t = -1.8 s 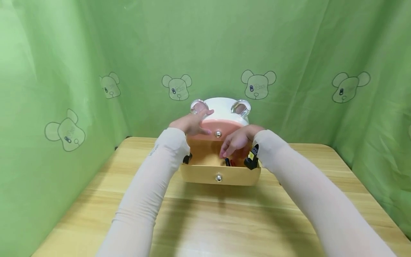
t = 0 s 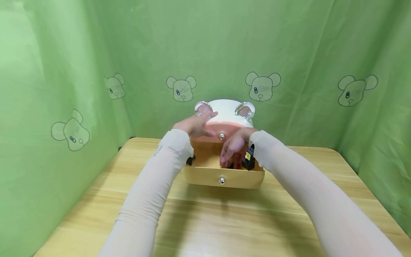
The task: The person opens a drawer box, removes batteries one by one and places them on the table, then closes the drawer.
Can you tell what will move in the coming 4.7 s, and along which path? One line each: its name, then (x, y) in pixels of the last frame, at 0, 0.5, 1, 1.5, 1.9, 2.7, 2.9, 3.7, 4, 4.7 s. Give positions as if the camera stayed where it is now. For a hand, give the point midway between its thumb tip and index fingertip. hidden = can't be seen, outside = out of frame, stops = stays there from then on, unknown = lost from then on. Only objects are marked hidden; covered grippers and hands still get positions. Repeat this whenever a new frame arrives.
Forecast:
blue and black battery: (231, 166) (230, 166) (231, 166) (231, 167) (231, 166) (233, 165) (236, 163) (246, 159) (244, 158) (249, 157)
right hand: (232, 164) (232, 164) (232, 164) (232, 164) (232, 163) (235, 160) (237, 158) (249, 159) (251, 157) (254, 158)

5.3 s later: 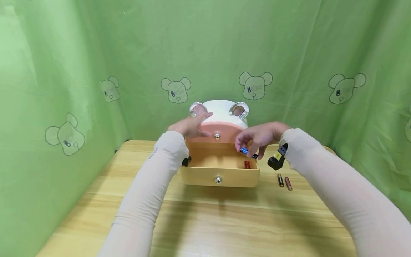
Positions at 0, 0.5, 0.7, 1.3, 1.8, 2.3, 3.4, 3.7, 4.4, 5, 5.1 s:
blue and black battery: (249, 153) (252, 151) (255, 150) (262, 151) (264, 152) (267, 151) (272, 151) (273, 151) (275, 154) (279, 156) (279, 158)
right hand: (254, 154) (261, 154) (264, 153) (271, 155) (273, 155) (274, 154) (280, 155) (281, 154) (282, 156) (285, 158) (285, 160)

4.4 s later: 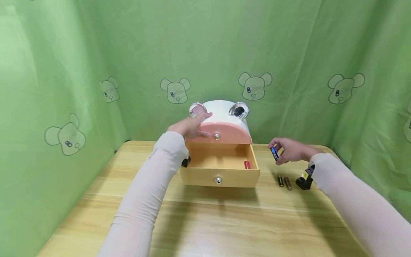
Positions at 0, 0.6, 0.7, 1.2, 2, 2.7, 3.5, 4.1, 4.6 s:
blue and black battery: (275, 154) (279, 157) (279, 158) (280, 162) (283, 168) stops
right hand: (281, 156) (284, 159) (285, 160) (286, 164) (290, 169) stops

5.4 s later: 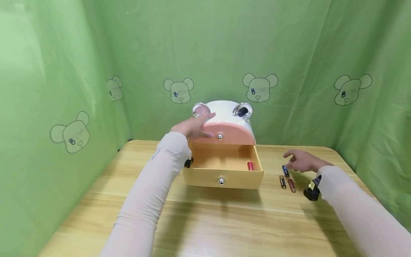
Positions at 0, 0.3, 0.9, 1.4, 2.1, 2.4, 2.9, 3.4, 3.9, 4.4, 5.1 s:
right hand: (293, 161) (288, 157) (279, 150) (273, 144) (266, 142) (260, 143) (252, 150) (245, 154) (237, 156) (236, 160) (234, 161)

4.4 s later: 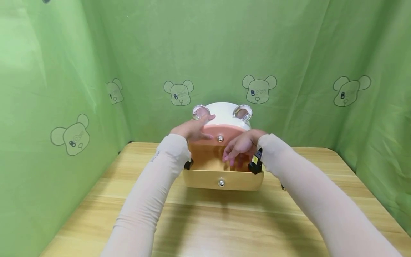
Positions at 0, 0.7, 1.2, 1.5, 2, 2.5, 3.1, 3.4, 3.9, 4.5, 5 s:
bright red battery: (249, 168) (249, 168) (249, 168) (249, 168) (249, 168) (249, 168) (249, 168) (249, 168) (240, 167) (238, 165) (238, 162)

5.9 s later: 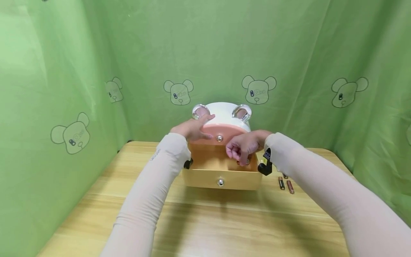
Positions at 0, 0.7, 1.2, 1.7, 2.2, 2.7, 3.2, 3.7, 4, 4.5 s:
bright red battery: (242, 162) (243, 162) (243, 157) (246, 155) (252, 151) (260, 150) (265, 150) (269, 152) (272, 152) (276, 153)
right hand: (248, 162) (250, 161) (250, 158) (251, 157) (260, 155) (267, 153) (272, 154) (276, 155) (279, 155) (283, 157)

